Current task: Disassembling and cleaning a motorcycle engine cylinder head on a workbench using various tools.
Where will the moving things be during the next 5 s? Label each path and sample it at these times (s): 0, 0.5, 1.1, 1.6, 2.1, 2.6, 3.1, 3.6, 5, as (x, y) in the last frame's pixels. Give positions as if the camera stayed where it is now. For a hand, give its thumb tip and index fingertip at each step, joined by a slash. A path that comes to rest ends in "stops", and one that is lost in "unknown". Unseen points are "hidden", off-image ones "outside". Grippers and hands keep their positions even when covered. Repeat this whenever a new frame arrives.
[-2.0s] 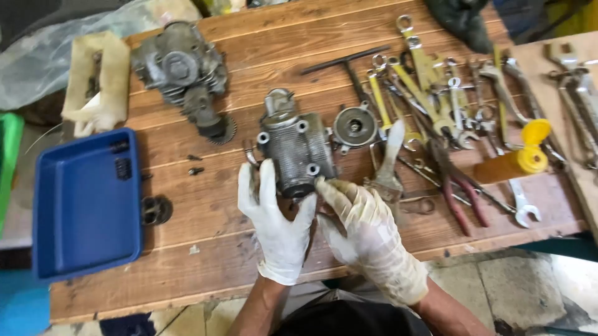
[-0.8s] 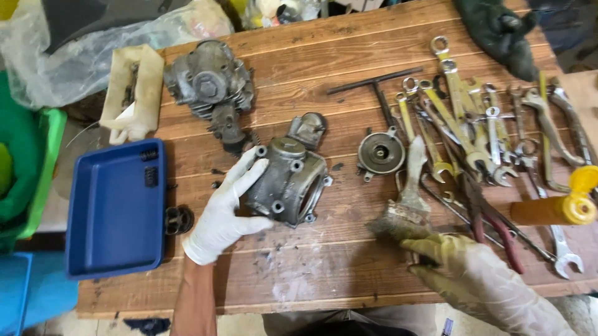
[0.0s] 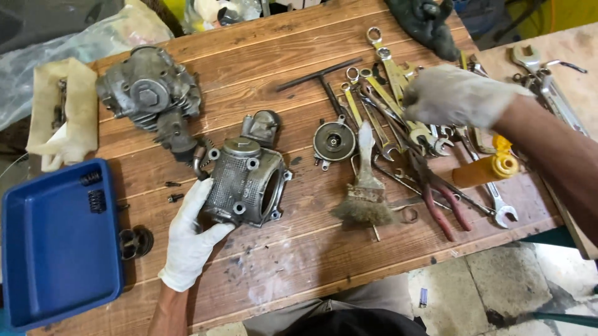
worn paintbrush with pale handle: (364, 184) (364, 184) (364, 184) (353, 184) (351, 184) (343, 195) (341, 188) stops
round metal side cover: (334, 142) (334, 142) (334, 142) (334, 142) (334, 142) (310, 147) stops
left hand: (231, 226)/(208, 183) (229, 226)/(205, 183) (227, 225)/(201, 183) (224, 225)/(199, 185) (224, 226)/(197, 184) (227, 226)/(199, 184) (236, 225)/(203, 186) (243, 222)/(210, 186) (244, 225)/(213, 186)
right hand: (401, 116)/(402, 119) (397, 120)/(394, 113) (406, 136)/(415, 133) (357, 163)/(373, 135) (332, 153)/(363, 118) (302, 174)/(321, 123) (318, 159)/(330, 116) (383, 102)/(397, 110) (440, 92)/(433, 73)

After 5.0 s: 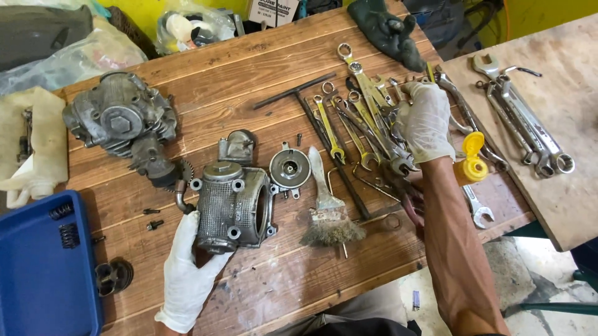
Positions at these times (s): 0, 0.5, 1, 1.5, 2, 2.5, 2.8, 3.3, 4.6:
grey cylinder head with textured cover and intake elbow: (233, 203) (230, 203) (229, 206) (229, 206) (230, 206) (233, 201) (233, 201) (225, 208) (217, 213)
large combination wrench: (367, 88) (367, 88) (364, 89) (367, 91) (359, 68) (370, 39) (398, 61) (274, 246) (320, 245)
left hand: (228, 251)/(194, 213) (227, 253)/(192, 216) (225, 253)/(189, 217) (225, 254)/(190, 217) (226, 254)/(190, 218) (236, 250)/(200, 211) (237, 250)/(203, 212) (225, 257)/(199, 217) (209, 257)/(190, 226)
right hand: (411, 105)/(402, 87) (376, 85)/(371, 75) (350, 93)/(363, 94) (350, 82)/(367, 78) (340, 57)/(342, 64) (354, 35)/(359, 44) (443, 103)/(443, 121) (306, 230)/(325, 217) (340, 247)/(356, 234)

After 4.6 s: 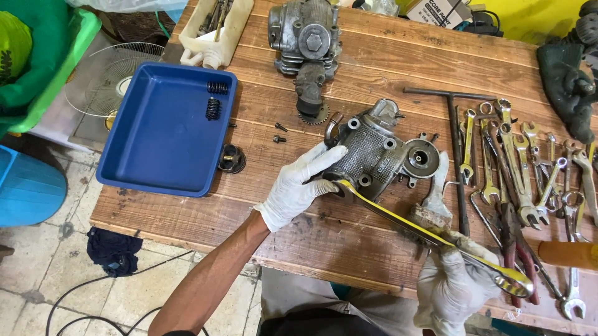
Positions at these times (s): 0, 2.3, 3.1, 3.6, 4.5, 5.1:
large combination wrench: (428, 235) (460, 199) (453, 223) (450, 181) (431, 165) (444, 206)
left hand: (336, 187)/(339, 152) (350, 190)/(344, 146) (338, 195)/(342, 153) (347, 199)/(342, 146) (337, 199)/(340, 151) (332, 198)/(339, 153)
right hand: (450, 247)/(468, 245) (521, 206)/(526, 161) (499, 256)/(467, 207) (502, 187)/(517, 179) (459, 158)/(455, 180) (444, 206)/(424, 186)

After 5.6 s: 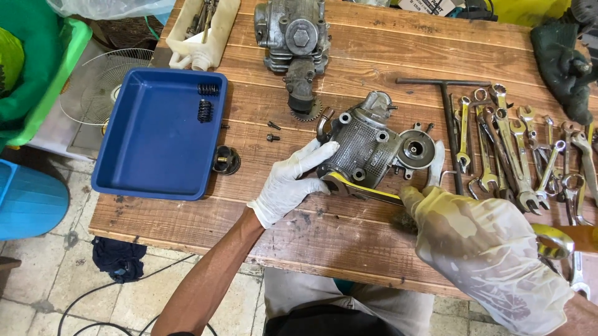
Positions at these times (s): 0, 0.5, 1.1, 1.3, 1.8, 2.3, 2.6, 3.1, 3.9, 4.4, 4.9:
grey cylinder head with textured cover and intake elbow: (361, 149) (361, 148) (361, 153) (357, 153) (365, 153) (370, 150) (375, 153) (361, 163) (347, 156) (359, 158) (375, 157)
large combination wrench: (435, 207) (437, 206) (480, 226) (447, 194) (444, 103) (430, 125) (423, 132) (427, 107) (419, 102) (423, 219) (403, 237)
left hand: (327, 192)/(332, 148) (326, 192)/(331, 148) (350, 113)/(352, 97) (348, 108)/(354, 105) (382, 197)/(329, 137) (382, 181)/(342, 125) (371, 185)/(352, 122) (358, 195)/(331, 132) (333, 183)/(308, 125) (358, 152)/(379, 109) (374, 149)/(412, 123)
right hand: (428, 213)/(402, 182) (436, 215)/(411, 185) (462, 253)/(459, 234) (406, 208)/(415, 209) (420, 118)/(420, 114) (406, 166)/(423, 141) (414, 160)/(425, 140) (413, 117)/(417, 119) (408, 120)/(431, 139) (397, 238)/(389, 233) (371, 243)/(371, 237)

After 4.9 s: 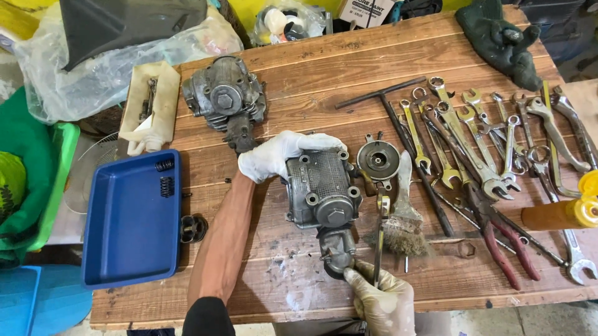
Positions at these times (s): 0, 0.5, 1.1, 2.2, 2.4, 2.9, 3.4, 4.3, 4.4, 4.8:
grey cylinder head with textured cover and intake elbow: (322, 189) (317, 189) (314, 197) (312, 194) (313, 195) (313, 195) (312, 194) (327, 198) (323, 198) (320, 201)
large combination wrench: (379, 257) (376, 266) (441, 254) (420, 187) (422, 194) (422, 201) (422, 201) (440, 204) (439, 207) (421, 240)
left hand: (306, 189)/(340, 150) (291, 183)/(316, 146) (316, 232)/(311, 208) (323, 222)/(308, 201) (323, 221)/(307, 201) (323, 221)/(307, 200) (322, 221)/(308, 200) (336, 224)/(324, 176) (337, 224)/(325, 178) (331, 235)/(320, 183)
right hand: (348, 271)/(350, 264) (349, 271)/(346, 262) (448, 265)/(442, 243) (411, 194)/(399, 174) (406, 208)/(394, 164) (434, 208)/(398, 162) (429, 211)/(398, 162) (441, 222)/(444, 187) (439, 216)/(443, 190) (405, 242)/(404, 222)

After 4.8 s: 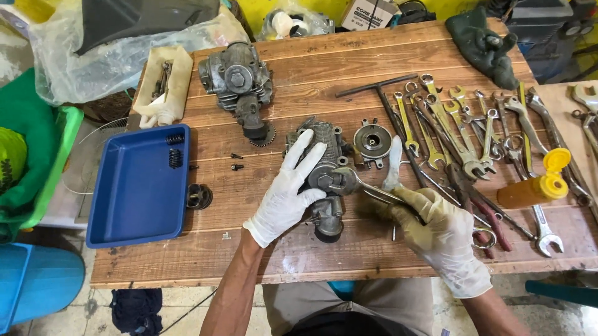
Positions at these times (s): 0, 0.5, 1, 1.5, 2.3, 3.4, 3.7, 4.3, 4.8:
grey cylinder head with textured cover and intake elbow: (322, 162) (319, 163) (319, 163) (321, 162) (321, 158) (318, 153) (318, 151) (324, 160) (320, 158)
large combination wrench: (409, 205) (383, 219) (374, 233) (380, 225) (405, 218) (419, 169) (438, 166) (434, 167) (434, 174)
left hand: (330, 194)/(324, 145) (323, 191)/(321, 146) (322, 190)/(321, 147) (322, 186)/(321, 149) (327, 191)/(324, 148) (328, 176)/(322, 149) (326, 177)/(321, 148) (306, 165)/(281, 122) (313, 175)/(289, 120)
right hand: (395, 208)/(395, 189) (378, 227)/(381, 212) (365, 235)/(369, 221) (375, 228)/(373, 213) (394, 219)/(393, 215) (404, 182)/(390, 160) (411, 177)/(416, 173) (431, 182)/(436, 160) (432, 175)/(436, 160)

